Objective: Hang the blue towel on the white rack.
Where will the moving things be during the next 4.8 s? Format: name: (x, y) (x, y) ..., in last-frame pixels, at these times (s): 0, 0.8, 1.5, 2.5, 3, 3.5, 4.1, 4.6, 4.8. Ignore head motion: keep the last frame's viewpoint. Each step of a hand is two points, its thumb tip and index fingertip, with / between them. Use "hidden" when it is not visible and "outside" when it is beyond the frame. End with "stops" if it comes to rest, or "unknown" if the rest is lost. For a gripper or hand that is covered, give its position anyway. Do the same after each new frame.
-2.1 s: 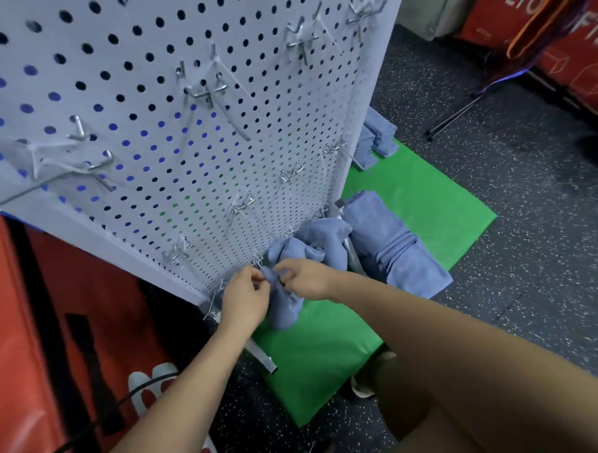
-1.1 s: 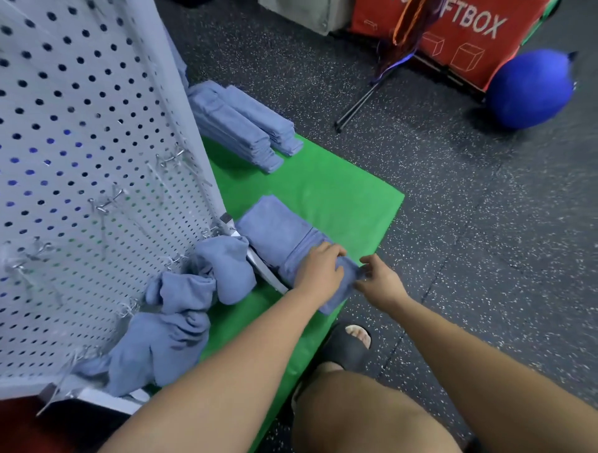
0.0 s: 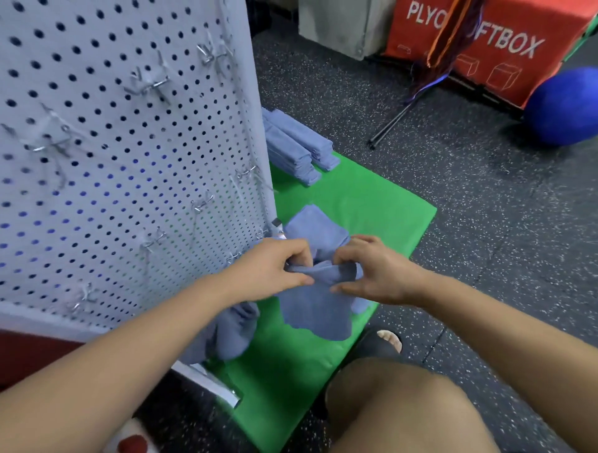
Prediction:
blue towel: (318, 301) (234, 306) (194, 411) (128, 399) (148, 381) (188, 373) (203, 355) stops
left hand: (308, 282)/(304, 270) (240, 282)/(231, 272) (204, 375)/(194, 365) (113, 379)/(112, 377) (139, 359)/(134, 363) (168, 358)/(173, 361) (217, 321)/(213, 325) (332, 274)/(334, 273) (346, 260)/(345, 248)
right hand: (335, 290)/(341, 272) (258, 293)/(260, 281) (219, 377)/(230, 356) (146, 361)/(154, 360) (158, 341)/(171, 337) (190, 339)/(190, 353) (231, 307)/(221, 307) (369, 280)/(364, 277) (383, 281)/(384, 276)

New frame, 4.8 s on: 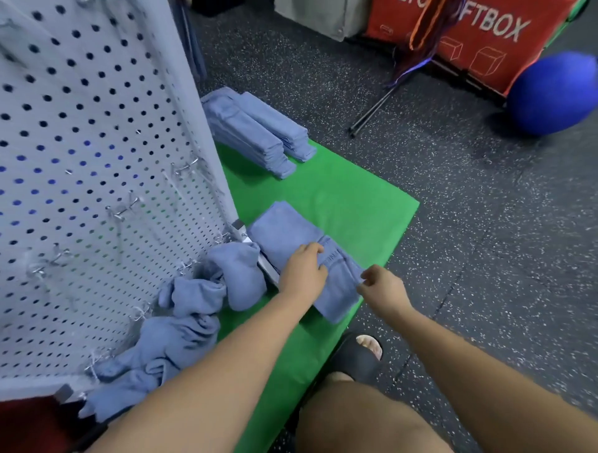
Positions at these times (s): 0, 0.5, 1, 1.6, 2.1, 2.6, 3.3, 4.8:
blue towel: (336, 280) (334, 266) (337, 275) (302, 287) (239, 266) (228, 216) (224, 207) (224, 207)
blue towel: hidden hidden hidden hidden (329, 282) (329, 282) (329, 282) (394, 300)
left hand: (320, 265)/(320, 251) (360, 289)/(356, 264) (333, 250)/(345, 232) (286, 252)/(289, 237) (232, 210)/(217, 194) (200, 165)/(186, 167) (334, 222)/(335, 222) (365, 216)/(380, 205)
right hand: (362, 287)/(363, 281) (355, 288)/(357, 279) (349, 262)/(357, 250) (323, 254)/(341, 248) (273, 191)/(277, 189) (234, 166)/(228, 169) (333, 236)/(339, 244) (404, 276)/(404, 264)

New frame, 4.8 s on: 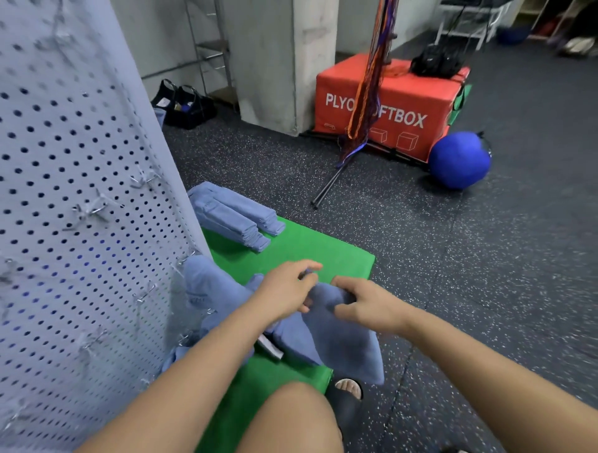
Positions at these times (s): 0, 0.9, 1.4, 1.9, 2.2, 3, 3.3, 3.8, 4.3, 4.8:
blue towel: (341, 332) (183, 341) (184, 339) (185, 354) (179, 320) stops
blue towel: hidden (243, 349) (243, 349) (243, 349) (243, 349) (314, 321) (315, 322) (340, 320) (247, 390) outside
left hand: (312, 275)/(322, 266) (154, 313)/(158, 314) (137, 322)/(129, 315) (155, 325)/(156, 328) (232, 290)/(231, 291) (305, 338)/(305, 326) (310, 319)/(311, 305) (320, 307)/(316, 299) (238, 355)/(249, 306) (131, 427)/(117, 423)
right hand: (340, 311)/(341, 304) (177, 300)/(178, 296) (185, 294)/(185, 290) (163, 319)/(177, 320) (241, 310)/(239, 315) (323, 336)/(336, 314) (324, 332)/(328, 325) (335, 306)/(340, 297) (284, 360)/(294, 342) (153, 429)/(149, 388)

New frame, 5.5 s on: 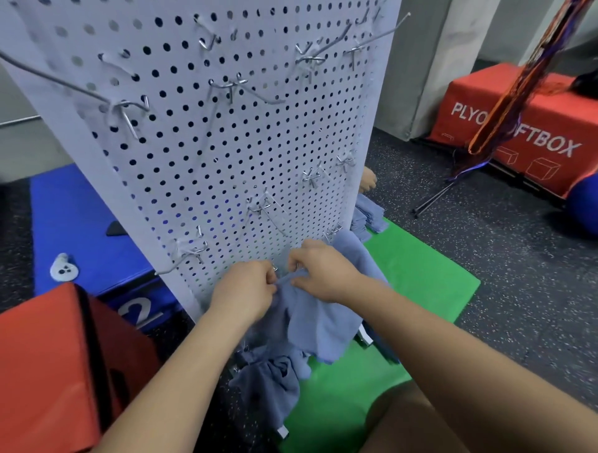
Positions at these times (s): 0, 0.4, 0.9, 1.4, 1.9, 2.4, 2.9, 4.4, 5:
blue towel: (304, 318) (284, 312) (286, 316) (295, 307) stops
blue towel: (397, 330) (397, 330) (397, 330) (397, 330) (397, 330) (397, 330) (430, 298) (319, 308) (303, 329)
left hand: (272, 284)/(270, 285) (258, 287)/(258, 289) (271, 282)/(268, 279) (398, 298)/(400, 297) (383, 314)/(381, 300) (377, 304)/(378, 298) (439, 316)/(440, 307) (302, 290)/(290, 284) (288, 339)/(293, 327)
right hand: (296, 282)/(295, 273) (294, 287)/(299, 285) (303, 288)/(305, 302) (410, 291)/(402, 289) (416, 319)/(410, 320) (402, 316)/(400, 312) (442, 303)/(436, 299) (353, 261)/(360, 269) (312, 293)/(325, 303)

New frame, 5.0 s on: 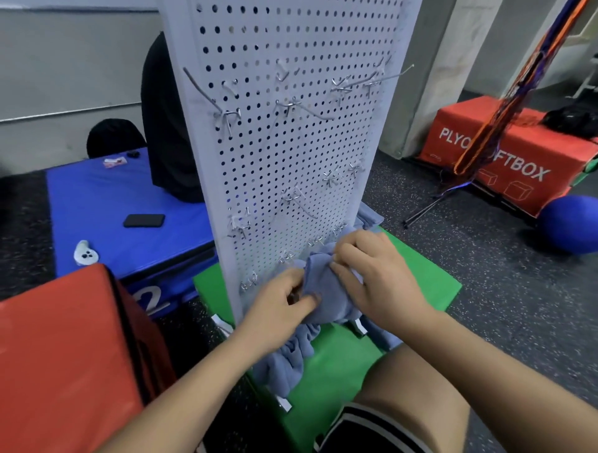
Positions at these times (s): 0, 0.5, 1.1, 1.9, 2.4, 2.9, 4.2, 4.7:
blue towel: (327, 288) (309, 379) (297, 309) (280, 324) (276, 323) (304, 287) stops
blue towel: hidden hidden (389, 320) (389, 320) (389, 320) (389, 320) (402, 290) (433, 287)
left hand: (316, 294)/(318, 287) (309, 328)/(309, 320) (279, 303)/(278, 299) (259, 290)/(266, 286) (255, 294)/(264, 283) (383, 287)/(387, 284) (400, 291)/(401, 287) (430, 283)/(434, 276)
right hand: (337, 258)/(346, 266) (319, 310)/(319, 291) (321, 269)/(327, 266) (276, 303)/(267, 287) (272, 317)/(283, 311) (388, 292)/(387, 289) (410, 292)/(413, 285) (448, 278)/(442, 273)

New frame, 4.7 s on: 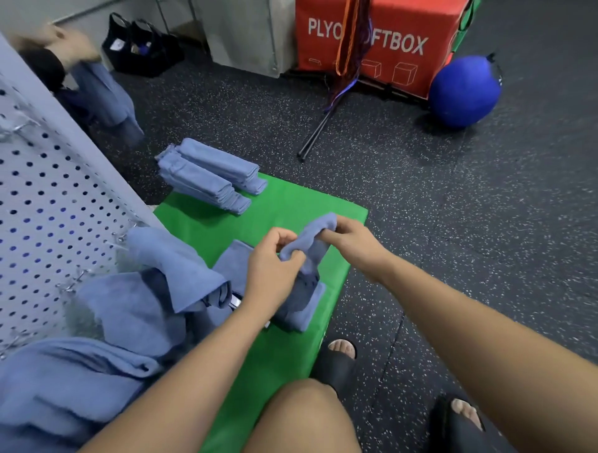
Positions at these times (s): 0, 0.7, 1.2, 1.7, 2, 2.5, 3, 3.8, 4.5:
blue towel: (304, 260) (301, 258) (287, 227) (240, 236) (177, 319) (179, 310) (94, 175) (109, 234) (62, 205)
left hand: (297, 257)/(297, 246) (264, 184)/(269, 161) (244, 278)/(242, 236) (142, 265)/(149, 250) (118, 299)/(129, 290) (47, 307)/(33, 302) outside outside (277, 282)/(278, 279)
right hand: (320, 236)/(312, 233) (323, 210)/(333, 193) (247, 92)/(269, 100) (318, 162)/(316, 143) (150, 297)/(65, 241) (65, 296)/(78, 282) outside (38, 128)/(28, 134) (304, 257)/(305, 264)

